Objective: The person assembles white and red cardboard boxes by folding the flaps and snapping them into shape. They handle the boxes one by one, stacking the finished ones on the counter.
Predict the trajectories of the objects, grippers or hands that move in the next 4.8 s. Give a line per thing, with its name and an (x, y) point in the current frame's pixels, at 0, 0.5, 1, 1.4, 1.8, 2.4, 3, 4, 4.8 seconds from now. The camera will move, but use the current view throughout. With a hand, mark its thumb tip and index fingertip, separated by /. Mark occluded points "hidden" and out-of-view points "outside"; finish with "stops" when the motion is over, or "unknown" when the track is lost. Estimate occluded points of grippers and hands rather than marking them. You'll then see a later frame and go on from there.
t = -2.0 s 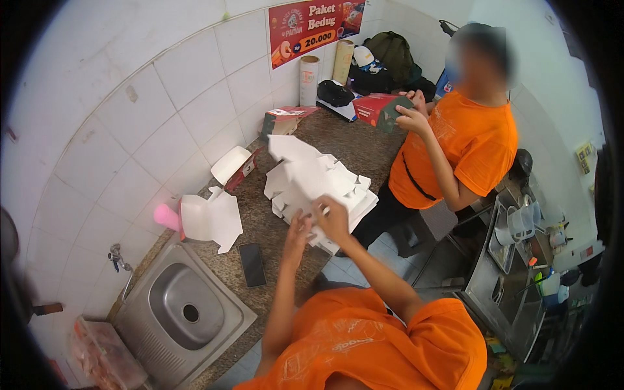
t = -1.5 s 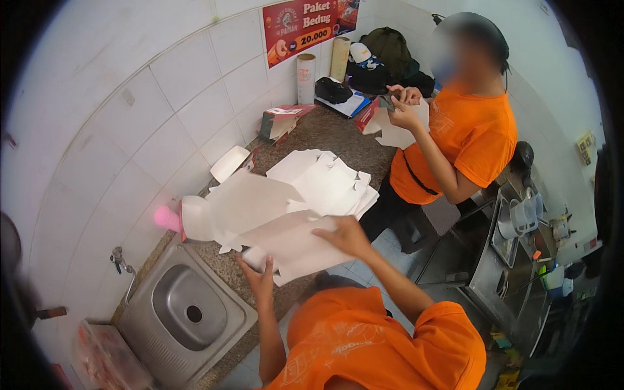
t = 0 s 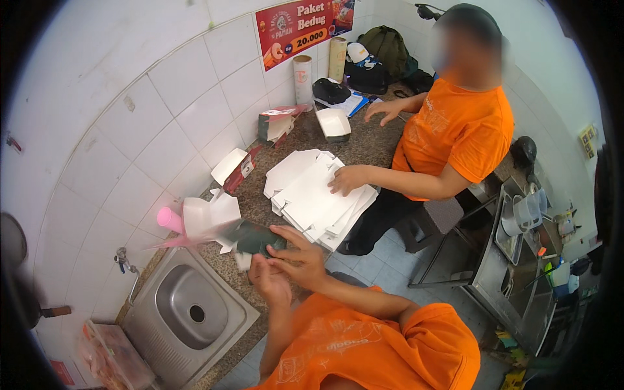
white and red cardboard box: (232, 237) (308, 266) (300, 290) (296, 283) (293, 252) (331, 263) (318, 255) (233, 264) (256, 243)
left hand: (256, 256)/(266, 248) (285, 278)/(282, 266) (284, 279)/(282, 270) (283, 269)/(268, 258) (286, 290)/(272, 278) (337, 274)/(341, 274) (311, 258)/(320, 262) (239, 262)/(241, 252) (251, 252)/(263, 246)
right hand: (273, 261)/(269, 241) (299, 271)/(294, 257) (303, 288)/(295, 279) (307, 299)/(287, 272) (317, 222)/(308, 221) (322, 254)/(311, 253) (315, 251)/(304, 249) (265, 265)/(251, 251) (268, 243)/(263, 225)

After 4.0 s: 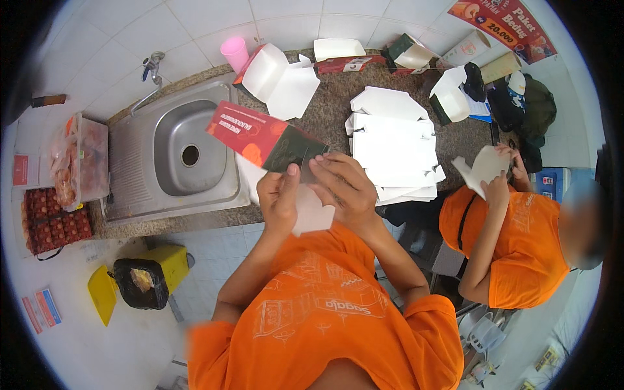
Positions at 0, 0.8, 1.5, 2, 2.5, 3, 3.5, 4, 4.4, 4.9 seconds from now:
white and red cardboard box: (278, 158) (376, 157) (451, 213) (378, 164) (397, 75) stops
white and red cardboard box: hidden hidden hidden (391, 145) (391, 145) (391, 145) (393, 145) (371, 146) (316, 133) (280, 154)
left hand: (289, 164)/(298, 153) (310, 163)/(325, 165) (327, 212)/(344, 194) (298, 162)/(312, 149) (335, 173)/(337, 170) (345, 167)/(346, 164) (363, 155)/(359, 149) (355, 153)/(353, 148) (332, 163)/(320, 155) (293, 147)/(294, 143)
right hand: (311, 188)/(312, 165) (335, 169)/(347, 148) (390, 164)/(366, 143) (362, 157)/(363, 144) (351, 179)/(374, 152) (352, 165)/(372, 146) (374, 163)/(375, 164) (407, 164)/(429, 152) (333, 197)/(329, 175) (343, 182)/(344, 157)

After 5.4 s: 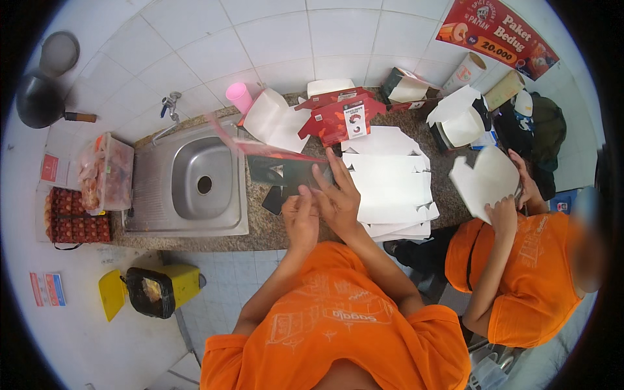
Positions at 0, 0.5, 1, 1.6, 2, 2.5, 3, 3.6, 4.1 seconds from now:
white and red cardboard box: (283, 166) (294, 171) (320, 227) (325, 195) (312, 225) (320, 253) (314, 258) (275, 187) (278, 178)
left hand: (296, 190)/(309, 193) (297, 191)/(302, 182) (303, 227)/(301, 207) (240, 217)/(251, 203) (299, 252)/(302, 238) (314, 248)/(320, 253) (314, 251)/(316, 252) (284, 201)/(294, 199) (267, 188)/(280, 185)
right hand: (313, 188)/(314, 165) (326, 196)/(320, 172) (321, 229)/(324, 213) (372, 190)/(363, 179) (333, 216)/(330, 197) (329, 253)/(321, 241) (315, 238)/(308, 235) (308, 222)/(305, 204) (306, 215)/(302, 191)

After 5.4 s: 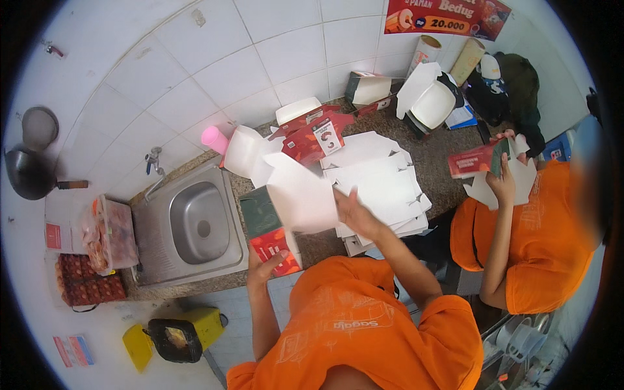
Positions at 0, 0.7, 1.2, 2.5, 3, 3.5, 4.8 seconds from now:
white and red cardboard box: (285, 210) (342, 109) stops
white and red cardboard box: (373, 180) (373, 180) (373, 180) (368, 185) (375, 188) (355, 194) (283, 200)
left hand: (284, 256)/(272, 230) (300, 230)/(303, 226) (317, 231)/(320, 226) (338, 224)/(339, 222) (342, 230)/(342, 227) (315, 214)/(302, 206) (257, 200)/(260, 196)
right hand: (337, 191)/(315, 187) (331, 226)/(348, 193) (356, 238)/(355, 215) (337, 225)/(349, 208) (344, 214)/(345, 213) (342, 227)/(348, 205) (307, 223)/(306, 198)

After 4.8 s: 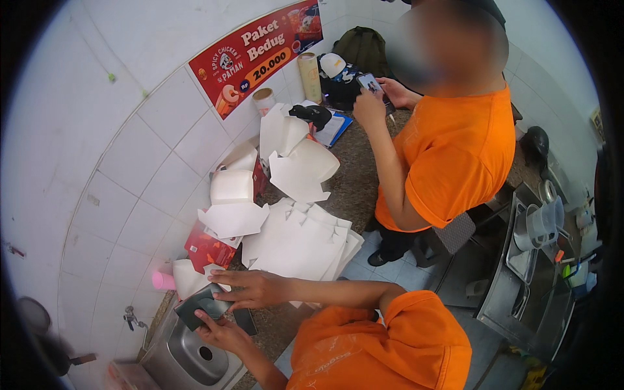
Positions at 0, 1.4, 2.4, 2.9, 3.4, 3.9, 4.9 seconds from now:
white and red cardboard box: (207, 304) (261, 324) (252, 313) (267, 319) (271, 323) (205, 311) (233, 314)
left hand: (197, 312)/(201, 308) (255, 326)/(243, 313) (250, 344)/(249, 336) (265, 331)/(274, 330) (263, 334)/(272, 336) (195, 332)/(206, 322) (173, 338)/(179, 320)
right hand: (234, 311)/(215, 296) (268, 325)/(262, 315) (277, 291)/(275, 278) (258, 328)/(251, 321) (260, 332)/(251, 329) (244, 339)/(231, 328) (224, 299)/(214, 282)

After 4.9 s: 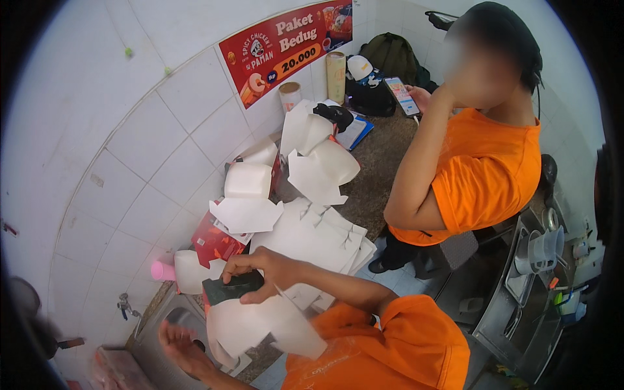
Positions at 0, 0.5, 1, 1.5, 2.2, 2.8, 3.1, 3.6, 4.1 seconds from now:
white and red cardboard box: (249, 317) (222, 300) (196, 299) (202, 286) (202, 306) (248, 315) (242, 303) (253, 287) (263, 251)
left hand: (176, 335)/(184, 316) (235, 333)/(220, 315) (195, 340)/(187, 323) (215, 329)/(206, 308) (232, 331)/(209, 318) (227, 330)/(206, 308) (225, 327)/(202, 307) (268, 314)/(228, 297) (283, 302)/(227, 292)
right hand: (243, 302)/(233, 283) (256, 284)/(244, 263) (263, 285)/(256, 250) (281, 301)/(245, 262) (263, 283)/(254, 280) (260, 268)/(260, 278) (273, 261)/(269, 269) (284, 248)/(273, 261) (317, 240)/(294, 227)

